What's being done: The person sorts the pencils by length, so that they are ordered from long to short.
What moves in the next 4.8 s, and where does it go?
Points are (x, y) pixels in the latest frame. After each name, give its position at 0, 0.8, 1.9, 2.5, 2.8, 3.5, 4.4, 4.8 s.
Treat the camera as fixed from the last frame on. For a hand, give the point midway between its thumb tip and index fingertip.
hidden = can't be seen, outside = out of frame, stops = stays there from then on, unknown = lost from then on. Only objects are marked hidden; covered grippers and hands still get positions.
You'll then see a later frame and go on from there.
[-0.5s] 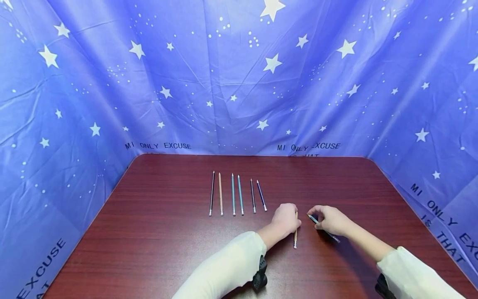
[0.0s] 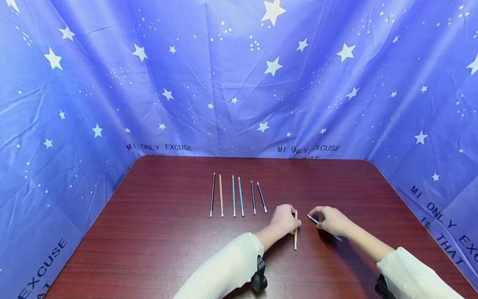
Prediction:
orange pencil: (296, 230) (289, 223) (286, 214) (283, 211) (282, 207) (280, 196) stops
light blue pencil: (323, 228) (317, 222) (304, 211) (300, 210) (302, 208) stops
left hand: (302, 222) (296, 213) (289, 202) (286, 199) (284, 196) (281, 185) stops
right hand: (318, 223) (316, 214) (303, 202) (300, 200) (302, 200) stops

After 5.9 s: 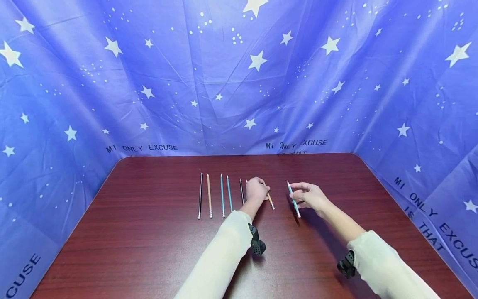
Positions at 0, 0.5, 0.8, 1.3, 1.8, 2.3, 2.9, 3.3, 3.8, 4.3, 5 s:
light blue pencil: (294, 199) (292, 196) (290, 193) (289, 192) (286, 191) (282, 191) stops
left hand: (271, 187) (271, 186) (271, 186) (271, 186) (271, 186) (270, 186) (270, 186) (271, 186) (271, 186) (272, 185) (265, 178)
right hand: (294, 192) (293, 187) (292, 185) (290, 184) (287, 183) (283, 184) (281, 186) (280, 186) (280, 186) (280, 186) (287, 178)

